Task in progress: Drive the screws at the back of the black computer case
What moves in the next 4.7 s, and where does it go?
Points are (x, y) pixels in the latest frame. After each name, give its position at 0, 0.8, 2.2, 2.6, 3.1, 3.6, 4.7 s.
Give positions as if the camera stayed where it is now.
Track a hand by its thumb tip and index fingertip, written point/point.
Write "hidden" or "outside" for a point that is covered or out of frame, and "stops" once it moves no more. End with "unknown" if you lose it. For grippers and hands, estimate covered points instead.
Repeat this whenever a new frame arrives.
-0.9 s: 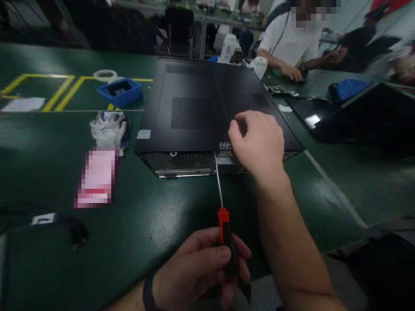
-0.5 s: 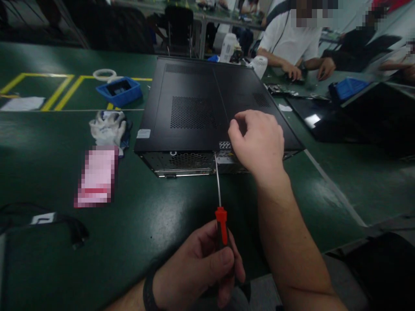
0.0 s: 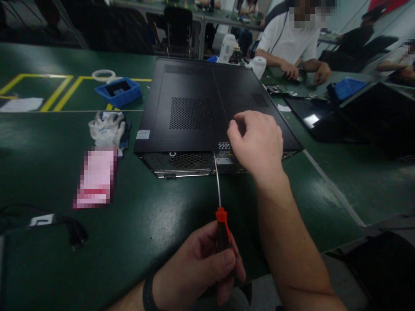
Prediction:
left hand: (232, 255)/(234, 251) (226, 249)/(237, 249) (228, 252)/(235, 251) (229, 255)/(233, 249) (229, 257)/(234, 251) (229, 252)/(235, 251) (229, 250)/(233, 248)

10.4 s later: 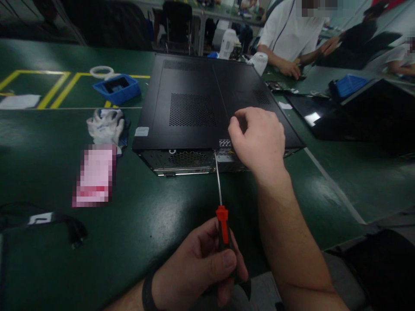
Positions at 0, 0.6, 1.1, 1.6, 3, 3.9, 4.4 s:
left hand: (230, 257)/(234, 248) (231, 253)/(240, 249) (230, 251)/(241, 250) (231, 255)/(243, 250) (229, 250)/(242, 252) (232, 256)/(236, 247) (228, 240)/(231, 249)
right hand: (235, 120)/(235, 118) (235, 120)/(235, 117) (235, 120)/(235, 117) (235, 120)/(235, 118) (236, 120)/(234, 117) (224, 288)/(245, 219) (216, 268)/(219, 246)

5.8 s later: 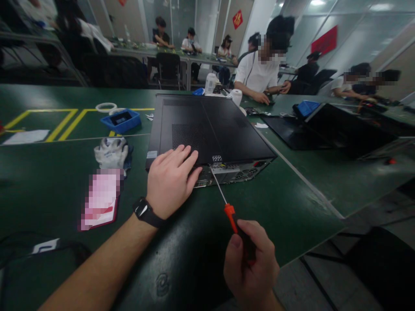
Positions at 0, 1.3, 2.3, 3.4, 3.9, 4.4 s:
red and black screwdriver: (230, 213) (230, 213) (230, 213) (236, 213) (242, 212) (241, 211)
left hand: (199, 168)/(199, 154) (199, 169)/(199, 153) (188, 166)/(176, 143) (193, 169)/(177, 146) stops
right hand: (234, 236)/(239, 223) (233, 238)/(240, 223) (232, 238)/(238, 222) (238, 237)/(245, 221) (248, 232)/(254, 220) (247, 235)/(252, 221)

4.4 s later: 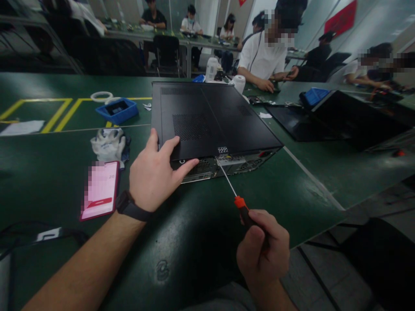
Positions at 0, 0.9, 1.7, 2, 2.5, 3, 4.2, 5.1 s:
left hand: (194, 161)/(178, 137) (194, 164)/(196, 146) (198, 164)/(202, 149) stops
right hand: (246, 228)/(251, 214) (239, 228)/(247, 213) (238, 226)/(247, 214) (243, 226)/(253, 213) (241, 225)/(250, 213) (238, 224)/(248, 213) unknown

